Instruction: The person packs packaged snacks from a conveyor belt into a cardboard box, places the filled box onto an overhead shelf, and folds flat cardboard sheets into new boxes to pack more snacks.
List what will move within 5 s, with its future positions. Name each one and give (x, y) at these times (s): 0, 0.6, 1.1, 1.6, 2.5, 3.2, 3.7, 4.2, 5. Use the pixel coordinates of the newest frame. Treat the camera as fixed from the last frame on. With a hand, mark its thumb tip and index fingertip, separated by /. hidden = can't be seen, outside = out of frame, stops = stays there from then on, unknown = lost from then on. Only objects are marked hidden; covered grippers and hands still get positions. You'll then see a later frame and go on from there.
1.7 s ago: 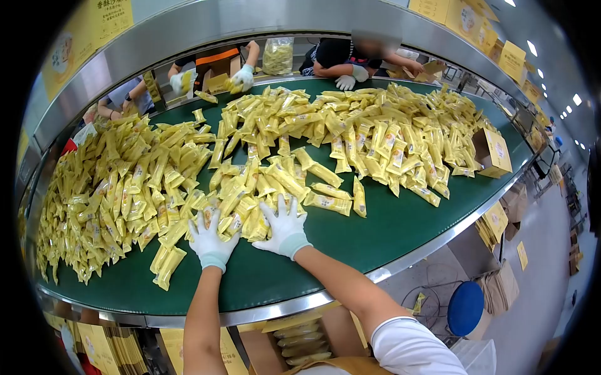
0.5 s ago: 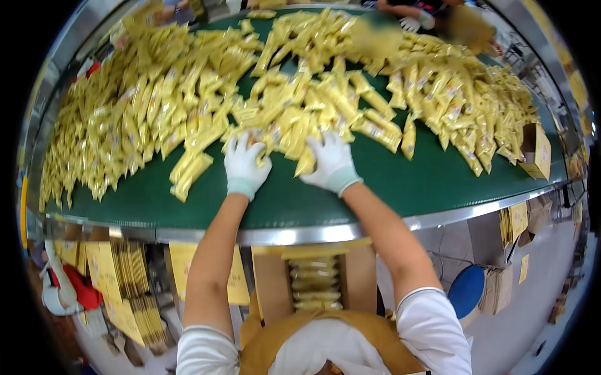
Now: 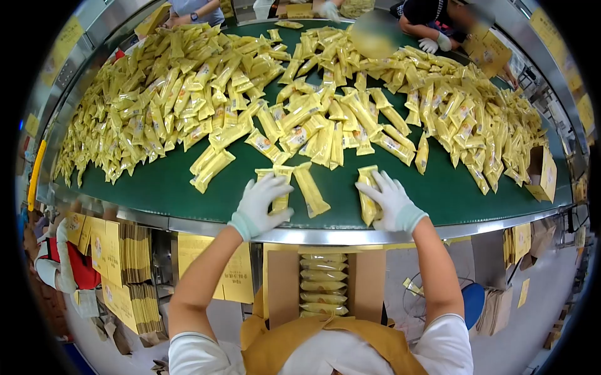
bunch of yellow snack packets: (275, 187) (253, 179) (268, 163) (272, 146) (267, 196) (232, 177) (225, 189) (298, 280) (334, 266)
bunch of yellow snack packets: (370, 195) (365, 182) (355, 172) (313, 181) (391, 154) (379, 192) (387, 199) (314, 298) (316, 306)
left hand: (285, 211)/(285, 186) (259, 190)/(245, 175) (268, 178)/(257, 165) (265, 159)/(267, 142) (275, 218)/(256, 184) (241, 200)/(218, 167) (243, 202)/(220, 175) (308, 329)/(290, 224) (323, 292)/(338, 256)
right hand: (374, 219)/(362, 187) (358, 197)/(359, 178) (352, 189)/(366, 180) (329, 182)/(322, 167) (379, 160)/(392, 139) (382, 216)/(388, 184) (379, 221)/(396, 174) (324, 320)/(312, 289) (332, 330)/(338, 309)

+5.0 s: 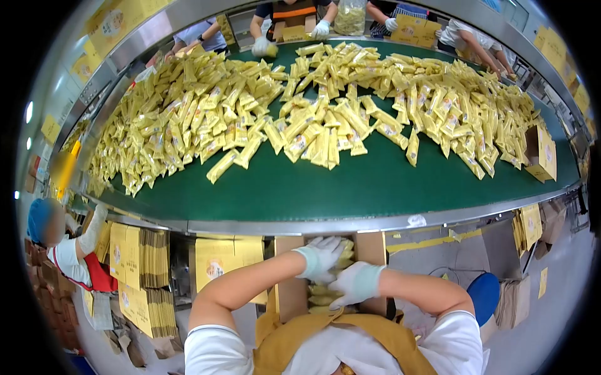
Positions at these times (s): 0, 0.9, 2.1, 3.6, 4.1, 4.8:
bunch of yellow snack packets: (324, 295) (332, 284) (332, 284) hidden hidden hidden
bunch of yellow snack packets: hidden (320, 160) (291, 170) (287, 211) (331, 259) (333, 280)
bunch of yellow snack packets: hidden (353, 169) (357, 154) (331, 276) (328, 303) (332, 315)
left hand: (329, 278)/(341, 244) (317, 183)/(319, 156) (292, 183)/(282, 173) (293, 232)/(275, 185) (335, 279)/(343, 255) (295, 291)/(283, 270)
right hand: (338, 310)/(343, 292) (349, 179)/(347, 159) (364, 164)/(369, 150) (345, 293)/(333, 257) (330, 312)/(333, 297) (355, 256)/(353, 246)

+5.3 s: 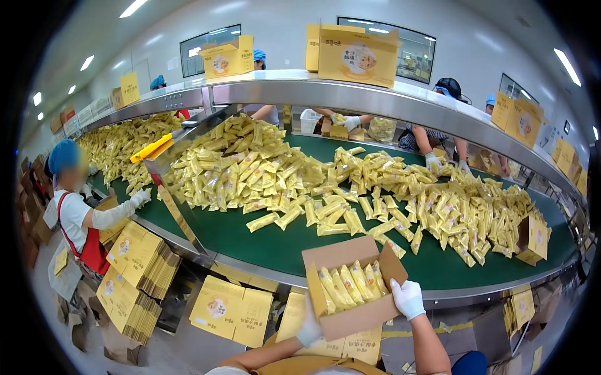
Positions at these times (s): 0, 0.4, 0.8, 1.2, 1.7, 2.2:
open cardboard snack box: (354, 286) (290, 90) hidden hidden hidden hidden
flat yellow cardboard sheets: (331, 333) (331, 333) (331, 333) (331, 333) (330, 328) (217, 305)
left hand: (331, 320)/(307, 289) (257, 124)/(247, 114) (267, 71)/(257, 68) (294, 220)/(293, 216) (293, 325)/(286, 320) (176, 291)/(168, 279)
right hand: (392, 283)/(397, 291) (365, 108)/(353, 98) (318, 81)/(329, 70) (332, 195)/(329, 189) (378, 323)/(376, 323) (257, 304)/(260, 298)

